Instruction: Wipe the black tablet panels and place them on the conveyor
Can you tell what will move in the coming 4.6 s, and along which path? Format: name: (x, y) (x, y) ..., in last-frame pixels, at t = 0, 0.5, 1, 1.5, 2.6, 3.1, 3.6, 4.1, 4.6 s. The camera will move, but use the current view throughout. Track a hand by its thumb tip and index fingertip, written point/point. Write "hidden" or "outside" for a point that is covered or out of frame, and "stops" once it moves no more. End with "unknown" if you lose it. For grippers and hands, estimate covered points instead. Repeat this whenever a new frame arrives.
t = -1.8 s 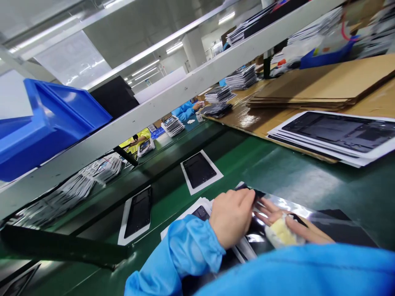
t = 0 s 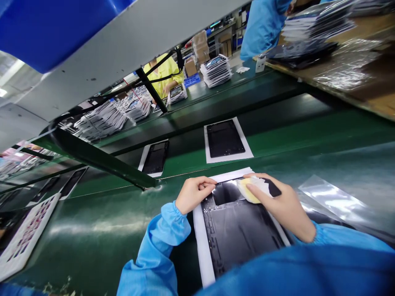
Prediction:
yellow and white wiping sponge: (254, 190) (250, 190) (248, 190) (248, 190) stops
left hand: (215, 186)/(217, 185) (214, 187)/(217, 185) (215, 187)/(217, 186) (215, 187)/(217, 186) (215, 188)/(217, 186) (215, 190)/(217, 186) (214, 190)/(216, 187) (213, 200)/(218, 196) (204, 207)/(216, 203)
right hand: (247, 183)/(245, 179) (244, 185)/(241, 181) (242, 185)/(240, 181) (243, 185)/(240, 182) (241, 187)/(239, 183) stops

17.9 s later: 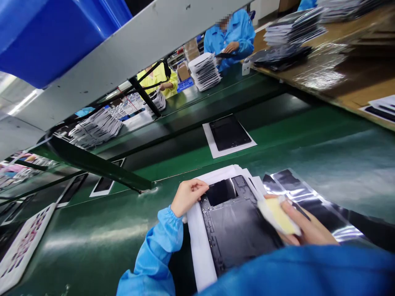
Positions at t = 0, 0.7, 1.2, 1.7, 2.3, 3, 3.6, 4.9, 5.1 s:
yellow and white wiping sponge: (279, 215) hidden hidden (243, 186) (242, 188) (241, 188) (241, 188) (220, 191) (224, 191)
small black film patch: (221, 192) (221, 193) (221, 192) (221, 193) (222, 193) (222, 194) (222, 194) (213, 194) (213, 194)
left hand: (206, 187)/(207, 190) (211, 187)/(211, 190) (212, 187)/(212, 190) (211, 187)/(212, 190) (212, 188)/(212, 190) (213, 190)/(213, 190) (213, 190)/(213, 191) (207, 209)/(218, 207) (206, 207)/(215, 205)

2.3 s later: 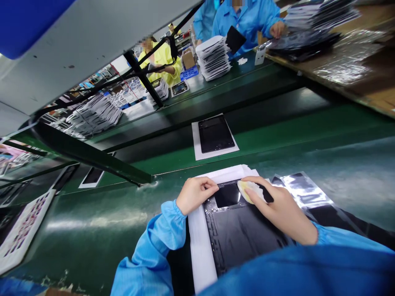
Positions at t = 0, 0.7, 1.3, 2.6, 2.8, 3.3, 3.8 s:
yellow and white wiping sponge: (251, 192) (250, 191) (251, 191) (226, 193) (230, 193) (255, 191) (273, 195)
small black film patch: (227, 195) (227, 195) (227, 196) (218, 195) stops
left hand: (217, 188)/(216, 190) (217, 190)/(217, 190) (217, 190)/(217, 190) (210, 211)/(223, 209) (210, 209)/(219, 206) (211, 208)/(222, 206) (240, 208)/(247, 201)
right hand: (247, 189)/(242, 182) (247, 190)/(243, 184) (245, 191)/(242, 182) (227, 189)/(225, 183) (226, 189)/(224, 185) (246, 189)/(244, 183) (270, 190)/(271, 183)

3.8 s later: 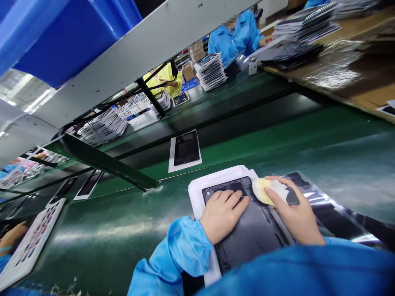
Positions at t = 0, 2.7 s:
yellow and white wiping sponge: (269, 191) (313, 204)
small black film patch: (233, 190) (297, 145)
black tablet panel on white sheet: (246, 230) (286, 189)
left hand: (239, 205)/(246, 199) (237, 189)/(246, 176)
right hand: (265, 186)/(267, 181) (324, 191)/(304, 189)

